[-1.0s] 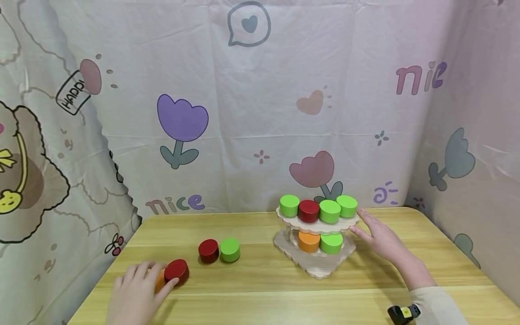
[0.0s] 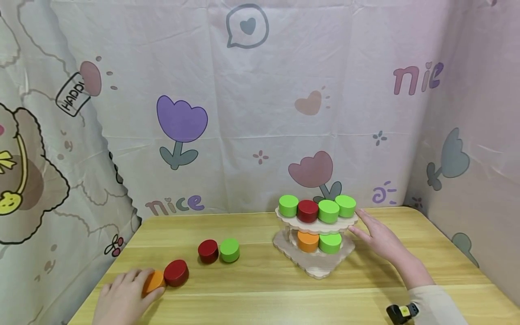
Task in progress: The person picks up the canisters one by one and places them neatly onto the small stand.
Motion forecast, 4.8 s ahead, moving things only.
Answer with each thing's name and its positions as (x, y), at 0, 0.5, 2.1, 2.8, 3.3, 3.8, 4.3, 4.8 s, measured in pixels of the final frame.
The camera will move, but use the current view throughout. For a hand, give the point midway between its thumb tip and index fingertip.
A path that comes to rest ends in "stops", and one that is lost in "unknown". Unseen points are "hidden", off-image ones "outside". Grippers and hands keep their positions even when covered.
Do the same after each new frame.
orange round canister: (153, 284) (153, 284) (182, 277) (219, 274) (250, 272) (282, 274) (307, 274) (327, 275)
left hand: (152, 285) (152, 286) (182, 280) (219, 274) (251, 275) (282, 279) (306, 277) (326, 279)

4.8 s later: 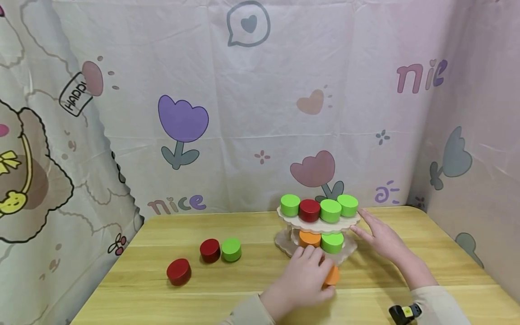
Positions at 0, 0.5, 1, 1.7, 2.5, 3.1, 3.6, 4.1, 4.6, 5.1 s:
orange round canister: (328, 275) (347, 275) (350, 273) (344, 266) (345, 259) (348, 254) (346, 254) (345, 248) stops
left hand: (328, 279) (343, 282) (346, 280) (336, 273) (339, 273) (349, 277) (356, 291) (355, 286) (353, 287) (345, 291)

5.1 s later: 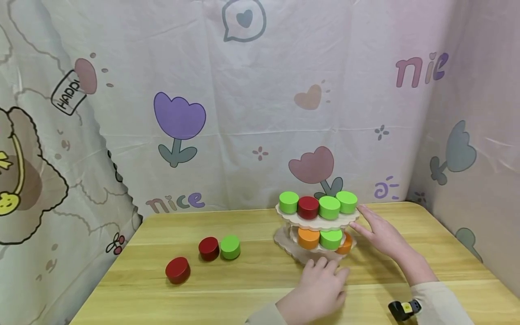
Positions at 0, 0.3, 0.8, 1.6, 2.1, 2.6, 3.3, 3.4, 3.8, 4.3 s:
red round canister: (178, 270) (178, 270) (178, 270) (178, 270) (178, 271) (178, 271) (179, 272) (181, 272) (198, 274) (230, 274)
left hand: (345, 288) (330, 287) (299, 290) (227, 284) (198, 272) (183, 272) (179, 274) (181, 274) (199, 274) (231, 277)

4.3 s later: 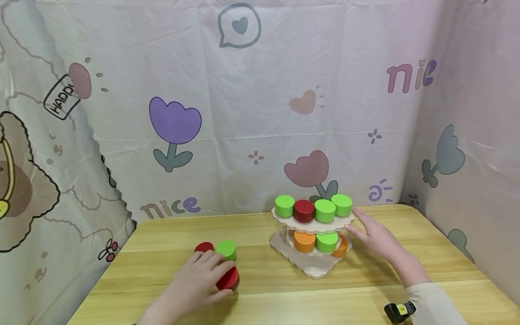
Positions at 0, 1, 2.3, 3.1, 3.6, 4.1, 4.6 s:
red round canister: (227, 279) (284, 281) (326, 275) (331, 262) (331, 258) (327, 261) (327, 260)
left hand: (228, 282) (286, 286) (325, 284) (328, 276) (328, 275) (331, 289) (328, 287)

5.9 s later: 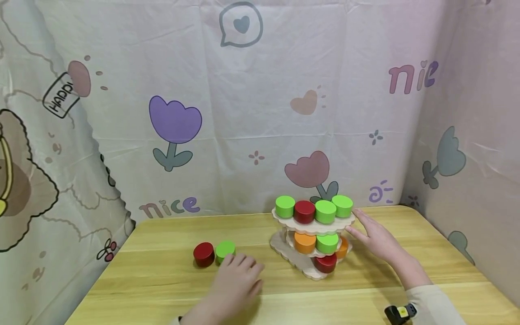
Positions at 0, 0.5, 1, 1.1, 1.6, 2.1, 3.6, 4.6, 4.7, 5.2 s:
red round canister: (204, 254) (204, 254) (203, 254) (203, 254) (203, 255) (200, 261) (253, 259) (298, 269) stops
left hand: (257, 278) (213, 258) (196, 254) (196, 254) (195, 256) (193, 264) (246, 264) (292, 271) stops

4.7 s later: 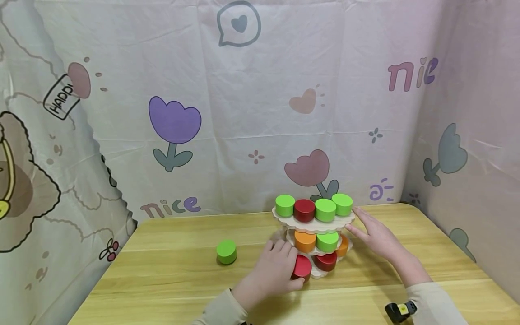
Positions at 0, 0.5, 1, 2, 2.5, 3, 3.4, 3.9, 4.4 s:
left hand: (294, 270) (295, 267) (295, 266) (297, 280) (291, 278) (268, 267) (240, 255) (224, 250) (219, 256)

